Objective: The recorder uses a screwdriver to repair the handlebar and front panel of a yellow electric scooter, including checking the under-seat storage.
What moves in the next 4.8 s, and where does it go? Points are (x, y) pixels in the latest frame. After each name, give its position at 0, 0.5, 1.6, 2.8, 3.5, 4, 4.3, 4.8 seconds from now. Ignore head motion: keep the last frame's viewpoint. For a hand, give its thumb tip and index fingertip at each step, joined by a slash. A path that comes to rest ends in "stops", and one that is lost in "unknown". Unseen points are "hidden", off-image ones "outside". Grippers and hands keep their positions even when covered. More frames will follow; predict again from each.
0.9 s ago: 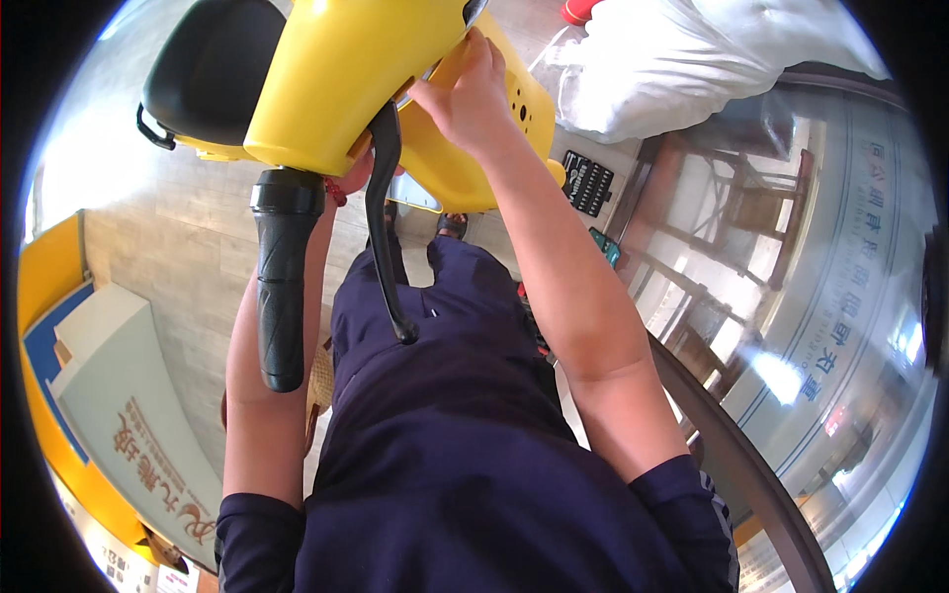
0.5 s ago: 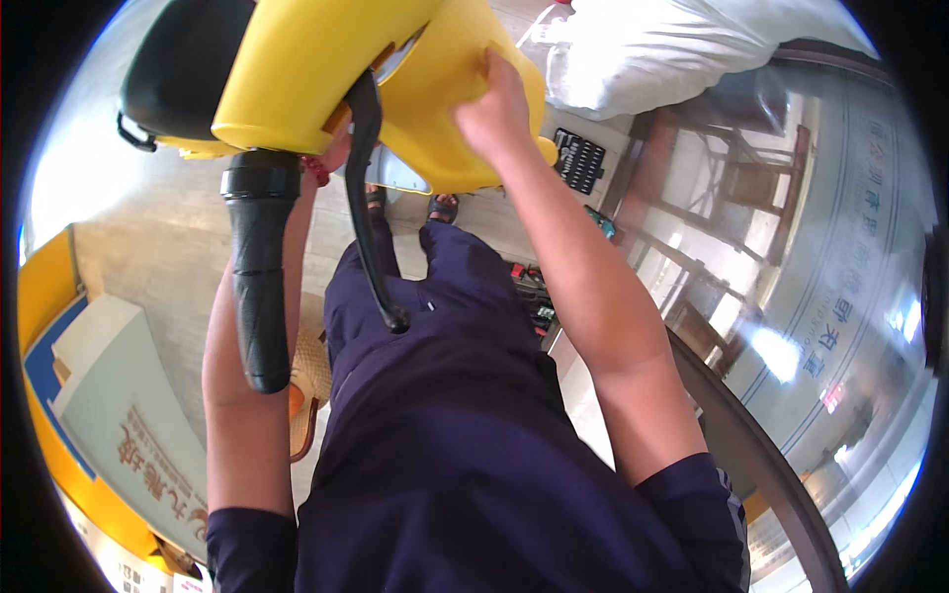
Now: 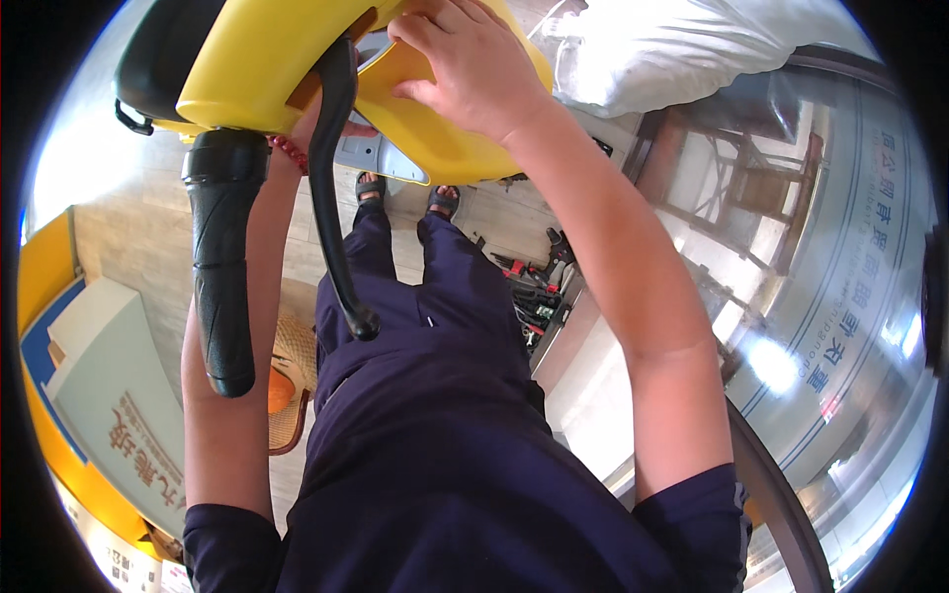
yellow scooter front panel: (442, 119) (450, 121) (445, 125) (447, 145) stops
left hand: (356, 48)/(367, 46) (356, 58)/(372, 51) (408, 123)/(407, 93) (356, 208)/(357, 198) (344, 354)/(348, 351) (309, 348)/(313, 344) (290, 339)/(294, 338) (238, 335)/(243, 331)
right hand: (403, 78)/(396, 15) (404, 80)/(381, 13) (410, 95)/(395, 46) (454, 101)/(405, 52) (532, 277)/(541, 261) (494, 270)/(500, 258) (501, 263)/(502, 264) (418, 301)/(417, 307)

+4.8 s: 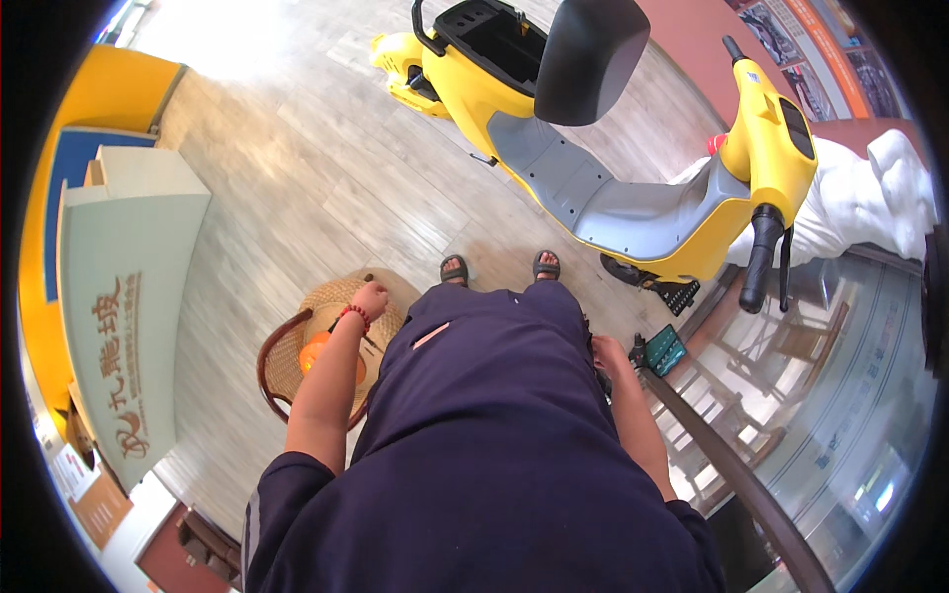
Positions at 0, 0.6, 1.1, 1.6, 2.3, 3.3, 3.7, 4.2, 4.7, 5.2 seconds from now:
left hand: (385, 295)/(387, 295) (376, 294)/(378, 295) outside outside outside outside (523, 562)/(547, 592) (394, 283)/(403, 266) (380, 274)/(388, 260) (524, 133)/(534, 149)
right hand: (591, 342)/(590, 347) (570, 374)/(567, 379) (584, 351)/(579, 355) (583, 354)/(580, 359) (579, 365)/(577, 370) (569, 375)/(565, 382) (585, 366)/(581, 372) (778, 272)/(784, 267) (745, 261)/(766, 258) (748, 274)/(768, 283)

